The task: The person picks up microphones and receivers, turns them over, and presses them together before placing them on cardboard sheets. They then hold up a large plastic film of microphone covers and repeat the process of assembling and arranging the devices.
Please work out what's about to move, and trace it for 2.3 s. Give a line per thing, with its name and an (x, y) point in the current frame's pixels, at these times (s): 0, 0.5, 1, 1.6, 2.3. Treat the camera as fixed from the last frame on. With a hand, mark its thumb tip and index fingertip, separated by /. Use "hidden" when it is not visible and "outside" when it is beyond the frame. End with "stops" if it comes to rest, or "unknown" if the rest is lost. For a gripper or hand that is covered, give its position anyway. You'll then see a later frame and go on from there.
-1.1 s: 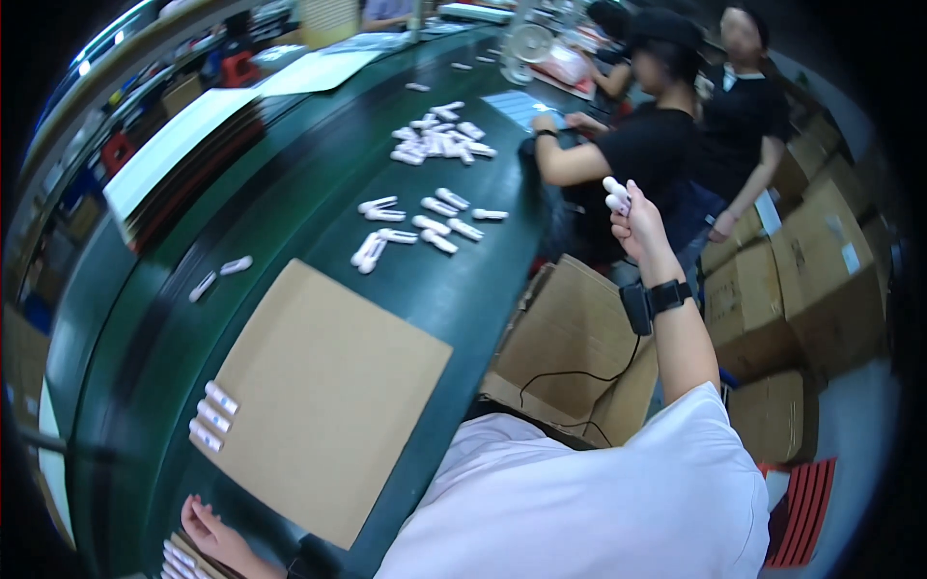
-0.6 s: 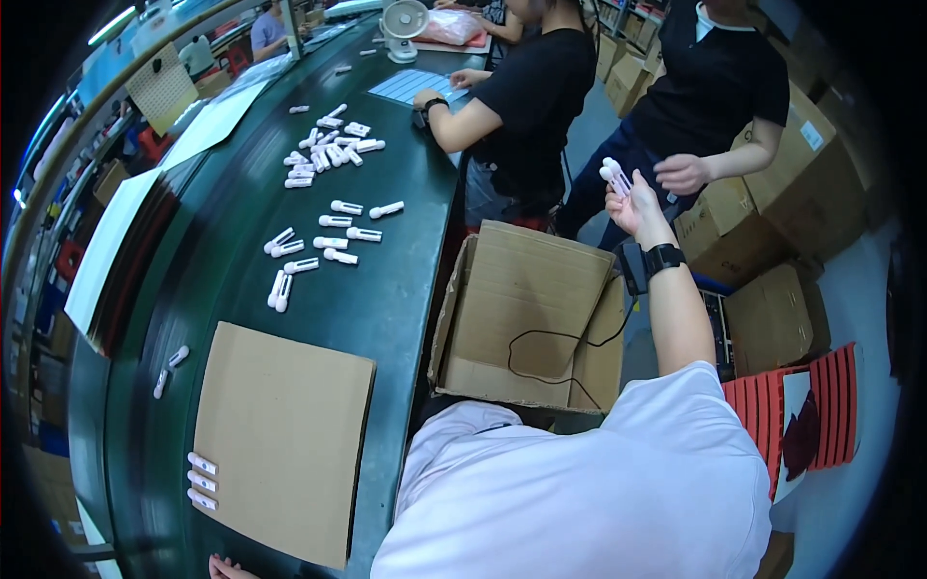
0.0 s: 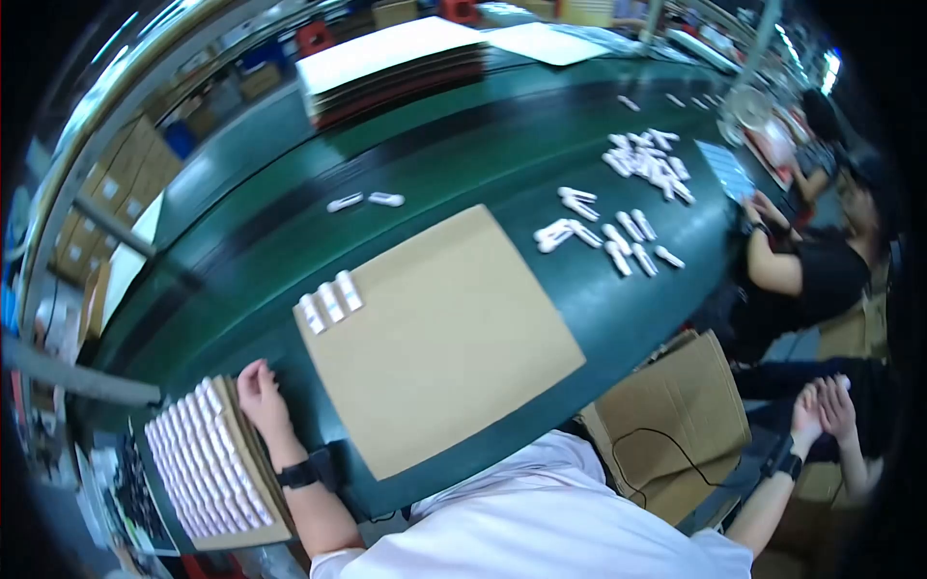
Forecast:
bunch of small white microphones: (843, 382) hidden hidden hidden (888, 331)
small white microphone: (345, 203) (345, 203) (345, 203) (257, 210) hidden
small white microphone: (385, 198) (385, 198) (372, 209) (372, 189) (554, 331)
left hand: (264, 366)/(262, 362) (244, 312)/(244, 306) (308, 230)/(302, 219) (258, 222)/(253, 211) (302, 414)/(304, 382)
right hand: (792, 285)/(781, 263) (623, 197)/(616, 195) (392, 208)/(381, 208) (373, 197)/(376, 189) (568, 350)/(566, 330)

